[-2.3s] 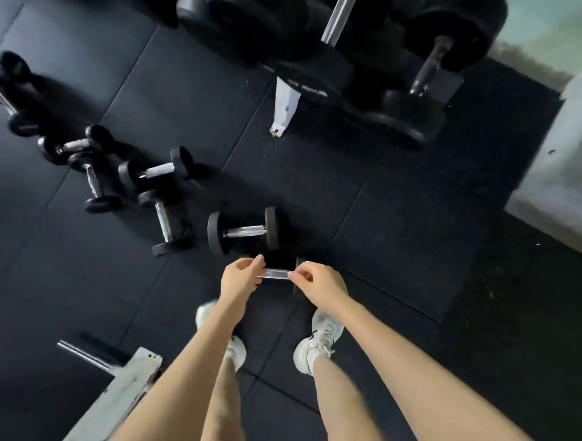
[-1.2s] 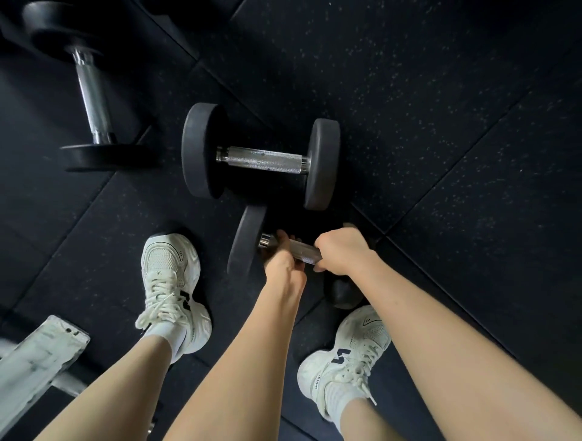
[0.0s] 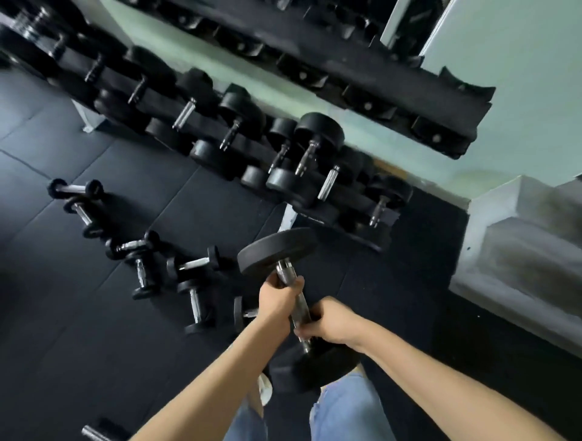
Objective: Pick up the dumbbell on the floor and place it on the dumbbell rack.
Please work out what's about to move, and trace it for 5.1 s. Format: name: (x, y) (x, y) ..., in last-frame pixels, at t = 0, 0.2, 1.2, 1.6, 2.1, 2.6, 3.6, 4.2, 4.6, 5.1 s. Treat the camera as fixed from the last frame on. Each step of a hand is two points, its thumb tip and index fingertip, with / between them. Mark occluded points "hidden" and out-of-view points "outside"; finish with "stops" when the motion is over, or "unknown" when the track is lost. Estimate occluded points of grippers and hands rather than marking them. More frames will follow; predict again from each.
large black dumbbell: (296, 307) (309, 255) (468, 85) (464, 101) (463, 92) stops
large black 7.5 kg dumbbell: (252, 314) (252, 314) (252, 314) (252, 314) (252, 314) (252, 314) (252, 314) (260, 314) (261, 312) (276, 285)
left hand: (304, 277)/(297, 272) (319, 231)/(313, 228) (477, 73)/(464, 77) (476, 89)/(462, 89) (453, 78)/(433, 85) (304, 158)/(304, 162) (251, 311)/(254, 317) (260, 308)/(259, 313) (261, 306)/(256, 309) (280, 269)/(272, 266)
right hand: (292, 332)/(304, 334) (303, 279)/(314, 280) (463, 96)/(472, 104) (455, 113)/(462, 112) (465, 91)/(475, 97) (337, 190)/(348, 183) (260, 308)/(264, 297) (267, 315)/(264, 309) (267, 317)/(267, 308) (276, 294)/(275, 284)

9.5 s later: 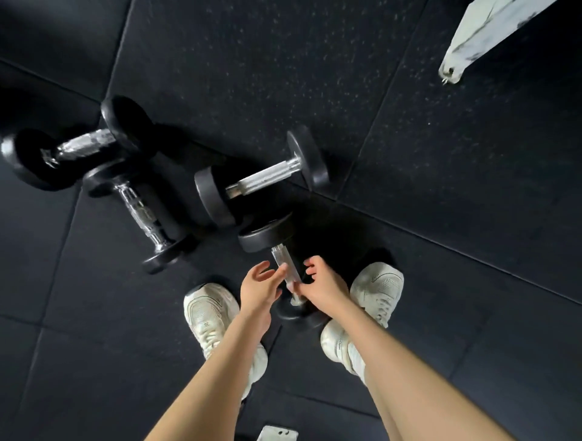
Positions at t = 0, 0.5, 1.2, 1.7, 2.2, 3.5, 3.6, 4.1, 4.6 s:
left hand: (287, 264)/(270, 261) (293, 254)/(289, 249) unknown
right hand: (285, 284)/(303, 263) (282, 290)/(295, 278) unknown

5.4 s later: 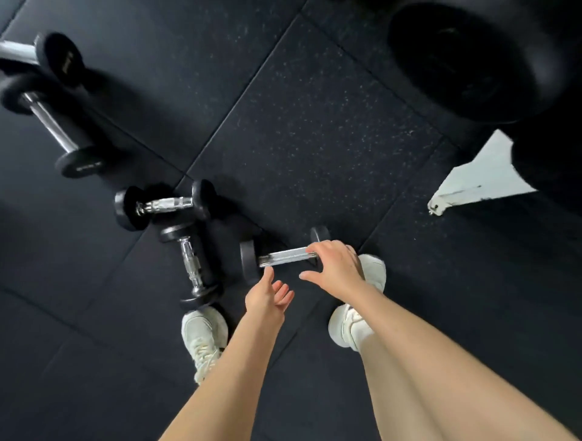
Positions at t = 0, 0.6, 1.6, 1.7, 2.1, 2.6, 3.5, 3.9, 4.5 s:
left hand: (276, 266)/(279, 275) (280, 249)/(284, 253) unknown
right hand: (299, 271)/(307, 248) (292, 262)/(289, 247) unknown

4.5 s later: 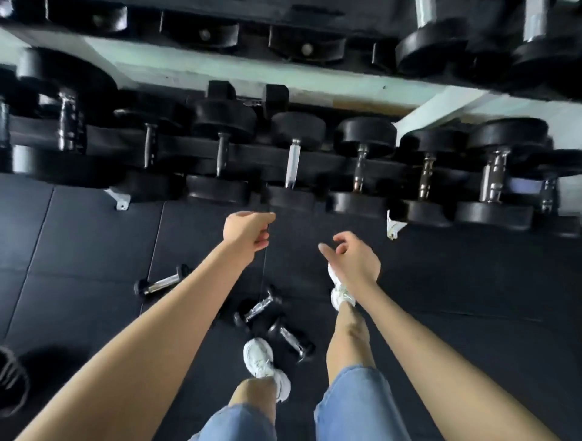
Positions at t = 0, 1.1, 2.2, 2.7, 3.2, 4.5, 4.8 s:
small black dumbbell with contoured chrome handle: (291, 339) (291, 339) (289, 320) (267, 233) (293, 25) outside outside
left hand: (276, 216)/(269, 218) (287, 330)/(281, 333) (294, 306)/(288, 305) (278, 208)/(268, 208) (307, 6)/outside outside (220, 84)/(218, 91)
right hand: (321, 241)/(332, 238) (293, 345)/(299, 333) (292, 341)/(298, 337) (259, 260)/(266, 261) (287, 55)/(294, 56) outside (263, 136)/(282, 128)

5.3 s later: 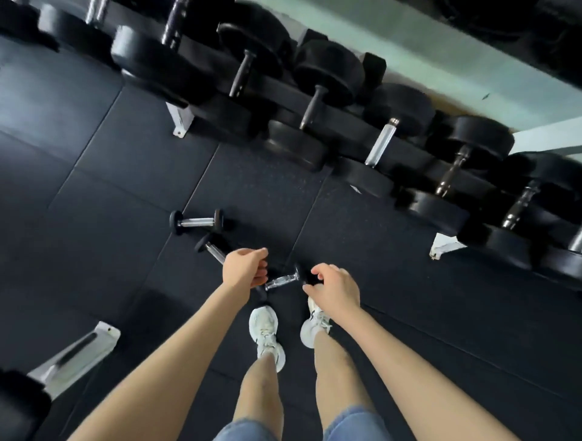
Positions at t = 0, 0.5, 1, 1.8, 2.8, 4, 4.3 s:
small black dumbbell with contoured chrome handle: (282, 281) (282, 281) (278, 281) (291, 272) (423, 2) outside outside
left hand: (266, 250)/(266, 255) (277, 282)/(279, 288) (279, 276)/(277, 283) (298, 267)/(292, 266) (436, 10)/(424, 5) outside outside
right hand: (305, 283)/(312, 271) (289, 282)/(293, 271) (287, 282)/(284, 274) (299, 281)/(302, 279) (410, 33)/(406, 51) outside outside

